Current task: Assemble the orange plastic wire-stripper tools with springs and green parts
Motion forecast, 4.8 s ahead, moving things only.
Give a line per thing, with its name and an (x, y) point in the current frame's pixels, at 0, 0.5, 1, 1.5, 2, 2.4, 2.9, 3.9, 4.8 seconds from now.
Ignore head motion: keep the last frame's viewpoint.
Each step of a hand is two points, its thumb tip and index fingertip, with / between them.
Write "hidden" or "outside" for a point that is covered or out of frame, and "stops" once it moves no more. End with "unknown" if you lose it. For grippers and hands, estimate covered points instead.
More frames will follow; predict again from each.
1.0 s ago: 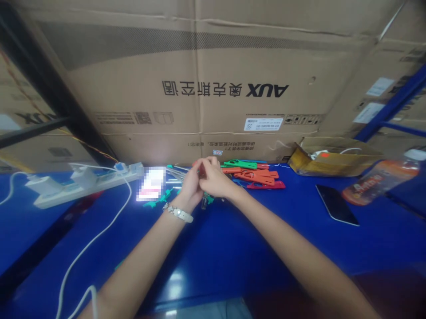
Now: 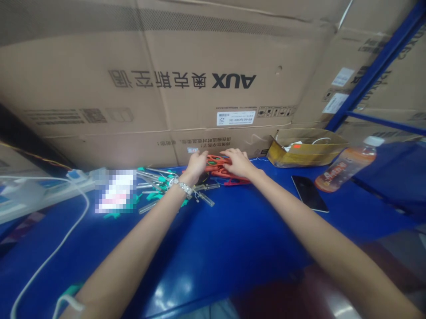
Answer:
orange plastic tool casing: (217, 161) (226, 165) stops
small green plastic part: hidden (53, 308) outside (97, 253) hidden hidden hidden hidden hidden
right hand: (224, 165)/(220, 154) (152, 232)/(148, 228) (107, 266)/(111, 261) (144, 226)/(144, 228) (174, 205)/(171, 206) (197, 188)/(194, 189) (202, 199)/(200, 197) (203, 198)/(195, 189) (182, 194)/(190, 193)

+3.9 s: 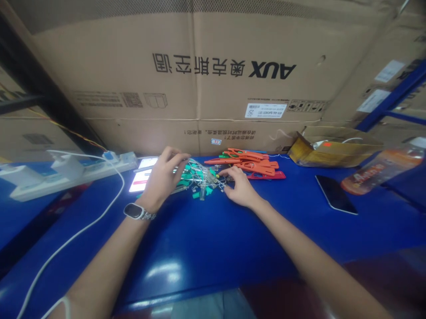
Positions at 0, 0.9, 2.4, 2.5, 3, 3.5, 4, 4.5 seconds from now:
clear cartridge with thin white tube: hidden (221, 180) (212, 177) (212, 176) (211, 178) stops
left hand: (186, 162)/(192, 158) (193, 178)/(195, 174) (208, 182)/(205, 178) (208, 181)/(205, 177) (207, 182)/(203, 179) (206, 185)/(204, 181) (205, 176)/(205, 174) (205, 174)/(207, 179)
right hand: (227, 188)/(219, 178) (212, 180)/(218, 181) (209, 172)/(218, 175) (210, 171)/(219, 175) (211, 172)/(221, 178) (210, 172)/(220, 177) stops

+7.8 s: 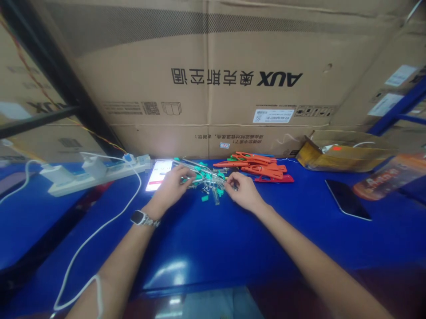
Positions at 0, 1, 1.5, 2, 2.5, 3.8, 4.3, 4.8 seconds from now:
left hand: (194, 179)/(194, 179) (195, 181)/(202, 172) (206, 182)/(204, 185) (248, 179)/(249, 182) (249, 167)/(251, 167) (197, 208)/(198, 205) (205, 178)/(208, 179) (194, 181)/(201, 178)
right hand: (226, 184)/(227, 187) (220, 182)/(220, 184) (242, 187)/(233, 183) (267, 190)/(262, 188) (273, 177)/(271, 174) (226, 199)/(225, 198) (234, 190)/(233, 185) (228, 192)/(225, 187)

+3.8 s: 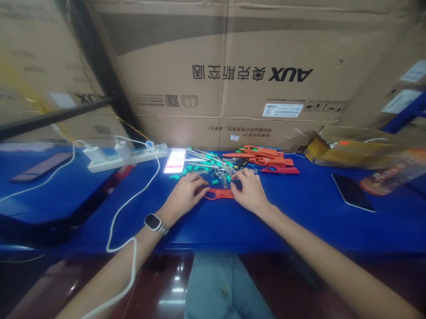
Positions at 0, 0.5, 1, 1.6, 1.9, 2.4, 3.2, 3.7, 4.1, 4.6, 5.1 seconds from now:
clear cartridge with thin white tube: hidden (245, 176) (244, 175) (235, 189) (234, 191) (231, 189) stops
silver metal tube: hidden hidden (200, 165) (202, 178) (201, 178) (198, 178) (185, 179) (192, 179) (186, 177) (186, 179) (190, 182)
left hand: (208, 187)/(209, 186) (216, 165)/(218, 166) (206, 164)/(213, 162) (206, 180)/(209, 179) (207, 179)/(206, 180) (202, 171)/(204, 181) (205, 170)/(207, 178) (207, 172)/(204, 180) (204, 175)/(208, 171) (204, 176)/(207, 177) (214, 183)/(209, 187)
right hand: (234, 183)/(233, 182) (241, 177)/(240, 173) (236, 176)/(234, 171) (230, 192)/(226, 190) (227, 192)/(225, 191) (227, 192)/(224, 188) (220, 177)/(224, 184) (218, 180)/(217, 184) (223, 181)/(220, 180) (224, 185)/(225, 187) (227, 189)/(227, 193)

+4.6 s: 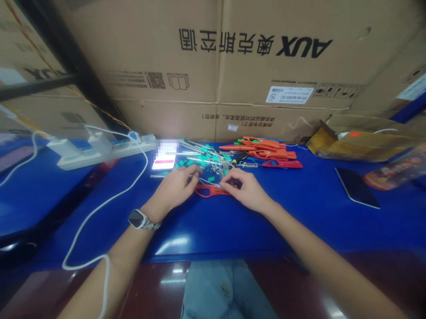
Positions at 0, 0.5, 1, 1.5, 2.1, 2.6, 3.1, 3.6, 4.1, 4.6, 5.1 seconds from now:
left hand: (198, 174)/(202, 174) (209, 182)/(204, 185) (205, 183)/(206, 183) (205, 181)/(207, 183) (202, 180)/(205, 183) (199, 181)/(208, 178) (204, 178)/(207, 177) (217, 166)/(219, 168) (217, 172)/(216, 174) (207, 168)/(208, 169) (204, 168)/(207, 168)
right hand: (221, 183)/(222, 186) (224, 188)/(225, 192) (228, 188)/(227, 190) (212, 185)/(213, 183) (214, 184)/(215, 188) (215, 183)/(214, 187) (232, 173)/(226, 173) (241, 172)/(237, 172) (230, 178)/(227, 179) (232, 175)/(228, 176) (214, 169)/(216, 170)

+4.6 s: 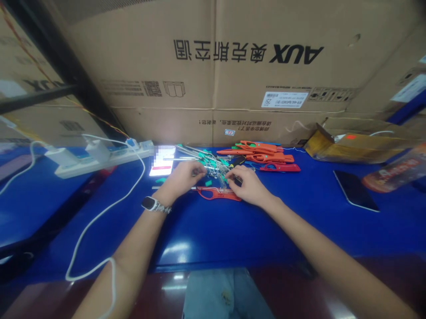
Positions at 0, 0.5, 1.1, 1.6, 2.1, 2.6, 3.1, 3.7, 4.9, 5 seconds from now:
small metal part with thin wire: hidden (211, 168) (213, 169) (199, 160) (207, 169) (223, 161) (230, 156) hidden hidden hidden
left hand: (204, 173)/(206, 175) (202, 173)/(204, 174) (212, 168)/(210, 171) (199, 155)/(197, 162) (203, 170)/(205, 168) (200, 166)/(202, 162) (207, 172)/(208, 174) (214, 174)/(213, 178) (196, 172)/(198, 174) (196, 171)/(198, 173)
right hand: (229, 180)/(226, 181) (212, 175)/(214, 175) (213, 173)/(214, 172) (225, 180)/(226, 181) (226, 181)/(226, 181) (225, 162)/(229, 160) (233, 160)/(230, 160) (237, 177)/(238, 181) (213, 171)/(213, 174) (212, 170)/(212, 172)

